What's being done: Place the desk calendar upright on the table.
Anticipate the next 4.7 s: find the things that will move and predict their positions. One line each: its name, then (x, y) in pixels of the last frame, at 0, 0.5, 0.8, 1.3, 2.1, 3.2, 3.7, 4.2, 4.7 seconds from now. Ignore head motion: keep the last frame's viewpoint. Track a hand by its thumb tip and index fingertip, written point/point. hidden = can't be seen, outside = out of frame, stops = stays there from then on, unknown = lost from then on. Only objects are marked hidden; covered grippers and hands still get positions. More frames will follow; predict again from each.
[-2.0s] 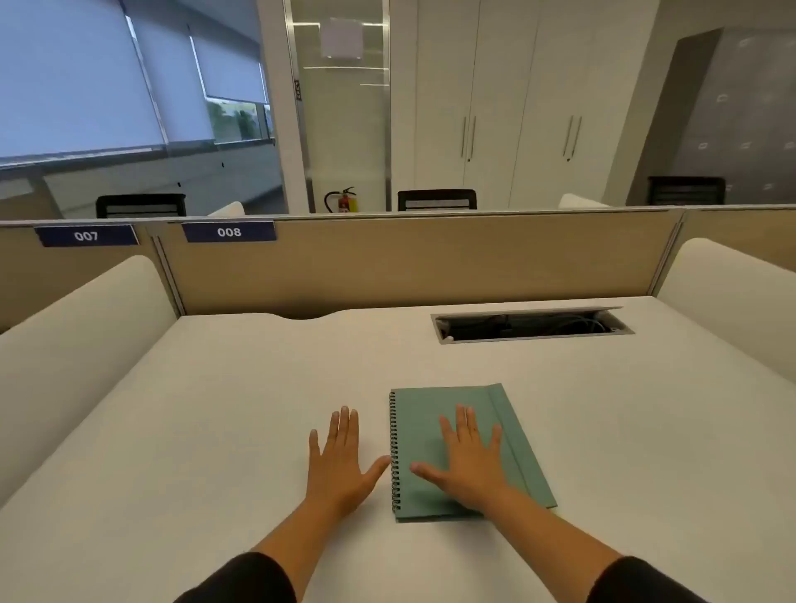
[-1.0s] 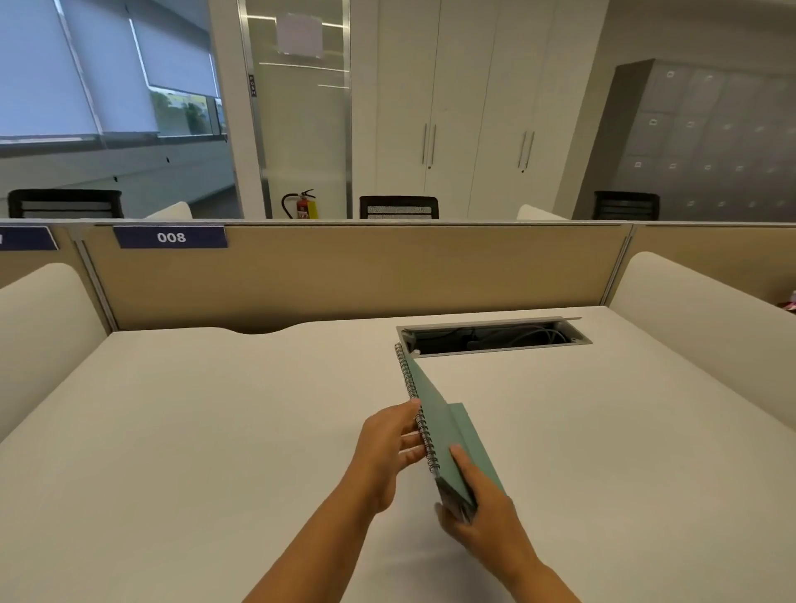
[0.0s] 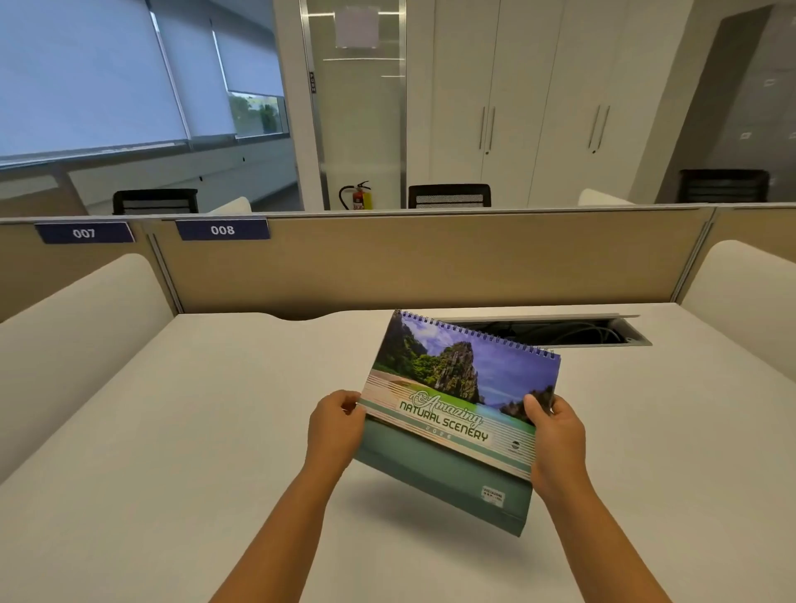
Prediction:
green spiral-bound desk calendar: (455, 418) (449, 418) (446, 397) (430, 372) (430, 358) (364, 318) (350, 314) stops
left hand: (360, 401)/(362, 393) (365, 386)/(350, 385) (372, 373)/(374, 371) (345, 369)/(359, 371) (325, 402)/(324, 408) (277, 343)/(297, 353) (261, 335)/(284, 348) (279, 336)/(280, 339) (301, 342)/(295, 334)
right hand: (527, 395)/(521, 396) (527, 390)/(523, 396) (522, 383)/(516, 386) (514, 341)/(493, 353) (514, 339)/(491, 328) (415, 270)/(413, 283) (389, 259)/(392, 276) (409, 313)/(409, 318) (405, 327)/(409, 315)

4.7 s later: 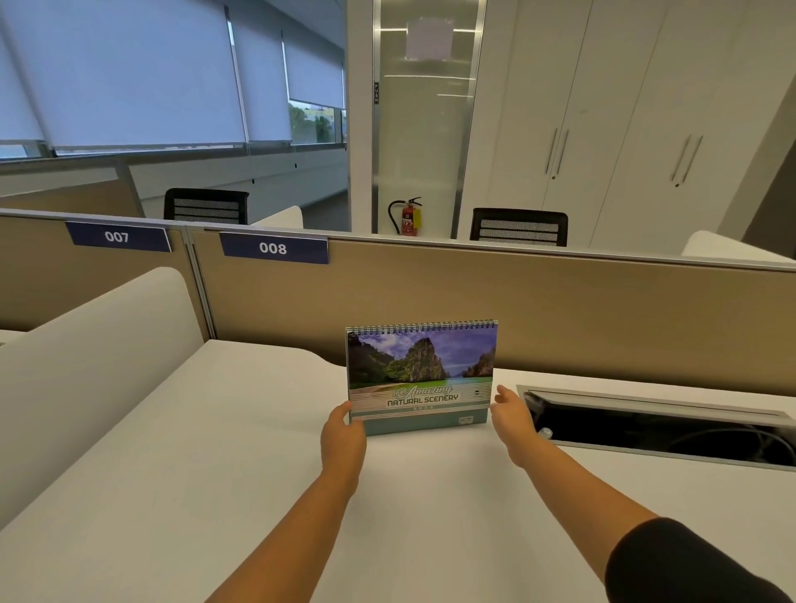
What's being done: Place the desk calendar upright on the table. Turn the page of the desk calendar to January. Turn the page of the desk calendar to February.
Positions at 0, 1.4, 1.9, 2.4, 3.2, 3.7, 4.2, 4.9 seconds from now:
left hand: (357, 416)/(349, 400) (373, 463)/(348, 433) (394, 528)/(365, 480) stops
right hand: (497, 406)/(499, 387) (539, 261)/(478, 265) (509, 406)/(505, 387) (497, 419)/(496, 399) (494, 410)/(492, 418) (495, 405)/(487, 413) (548, 307)/(474, 310) (512, 389)/(509, 376)

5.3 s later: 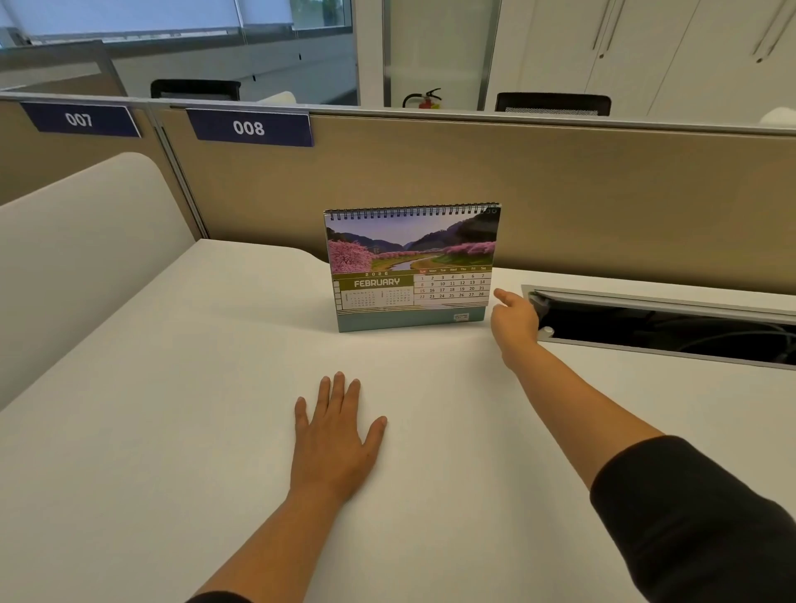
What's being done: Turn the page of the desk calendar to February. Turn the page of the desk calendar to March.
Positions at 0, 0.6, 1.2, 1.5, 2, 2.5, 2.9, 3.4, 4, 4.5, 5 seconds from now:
right hand: (501, 311)/(499, 290) (484, 296)/(486, 308) (485, 295)/(491, 305) (515, 277)/(475, 292) (549, 156)/(459, 164) (543, 187)/(496, 196) (506, 307)/(503, 294) (493, 312)/(492, 293) (487, 295)/(481, 304) (513, 284)/(466, 281) (507, 154)/(455, 152)

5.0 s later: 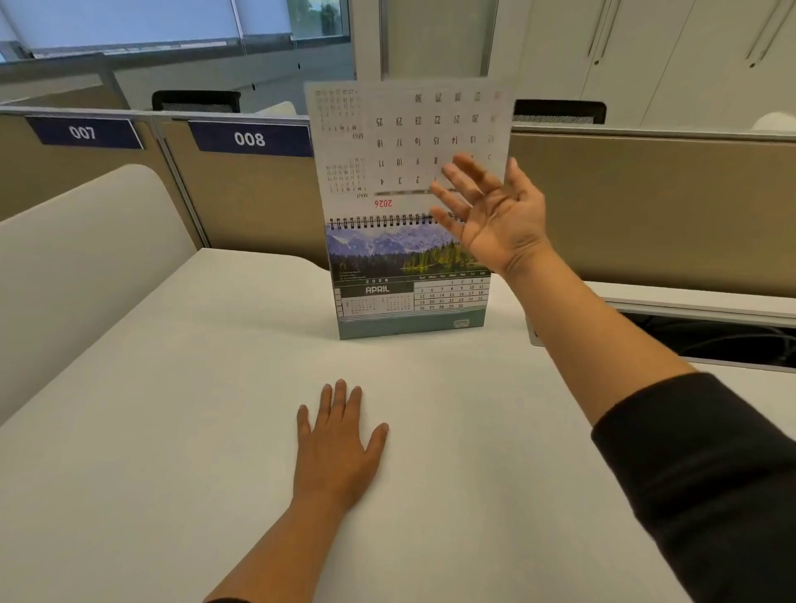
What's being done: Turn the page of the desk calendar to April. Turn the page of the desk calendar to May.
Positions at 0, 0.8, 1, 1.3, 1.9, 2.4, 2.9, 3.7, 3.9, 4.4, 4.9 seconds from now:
right hand: (504, 164)/(452, 163) (514, 264)/(502, 263) (502, 312)/(505, 295) (492, 317)/(492, 293) (483, 299)/(488, 305) (482, 300)/(489, 301) (488, 295)/(487, 301) (548, 172)/(458, 170) (526, 147)/(447, 149) (523, 285)/(511, 285) (486, 312)/(492, 289)

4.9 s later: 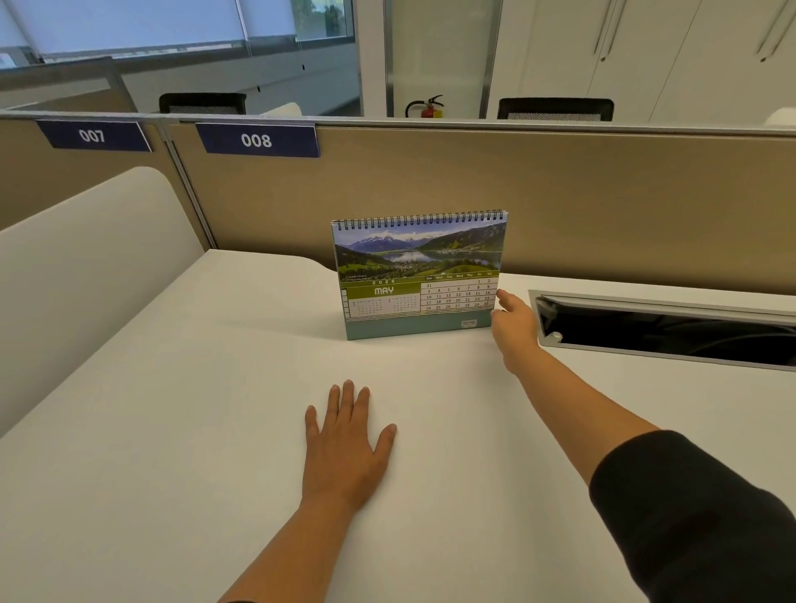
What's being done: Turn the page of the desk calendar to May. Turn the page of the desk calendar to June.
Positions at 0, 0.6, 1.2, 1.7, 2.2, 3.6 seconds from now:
left hand: (386, 420)/(361, 380) (386, 419)/(361, 379) (386, 418)/(361, 379) (386, 419)/(361, 379) (386, 420)/(361, 379) (394, 431)/(384, 391)
right hand: (494, 312)/(499, 289) (489, 303)/(496, 305) (511, 284)/(485, 295) (573, 222)/(486, 223) (551, 151)/(471, 152) (447, 470)/(443, 445)

